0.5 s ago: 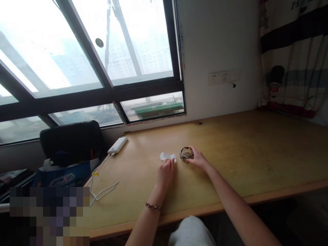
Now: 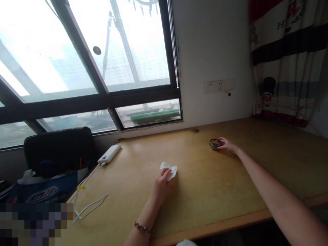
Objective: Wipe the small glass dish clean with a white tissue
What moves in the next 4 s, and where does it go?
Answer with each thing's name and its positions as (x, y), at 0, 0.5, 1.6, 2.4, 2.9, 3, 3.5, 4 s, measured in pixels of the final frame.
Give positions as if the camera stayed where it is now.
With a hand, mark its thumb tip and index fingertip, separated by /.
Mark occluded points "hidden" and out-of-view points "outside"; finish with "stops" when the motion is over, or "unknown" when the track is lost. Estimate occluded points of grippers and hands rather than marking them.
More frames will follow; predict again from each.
white tissue: (169, 170) (171, 171) (184, 166) (190, 172) (187, 167) (188, 166) (190, 161) (191, 169)
left hand: (169, 178)/(173, 172) (168, 171)/(171, 170) (175, 173)/(175, 172) (186, 181)/(189, 173) (186, 176)/(188, 172) (186, 176)/(189, 172) (180, 168)/(183, 164) (182, 169)/(183, 167)
right hand: (218, 148)/(217, 140) (220, 140)/(217, 133) (195, 160)/(192, 160) (192, 166)/(191, 159) (191, 165)/(182, 164) (192, 162)/(184, 161) (195, 158)/(190, 154) (198, 161)/(198, 155)

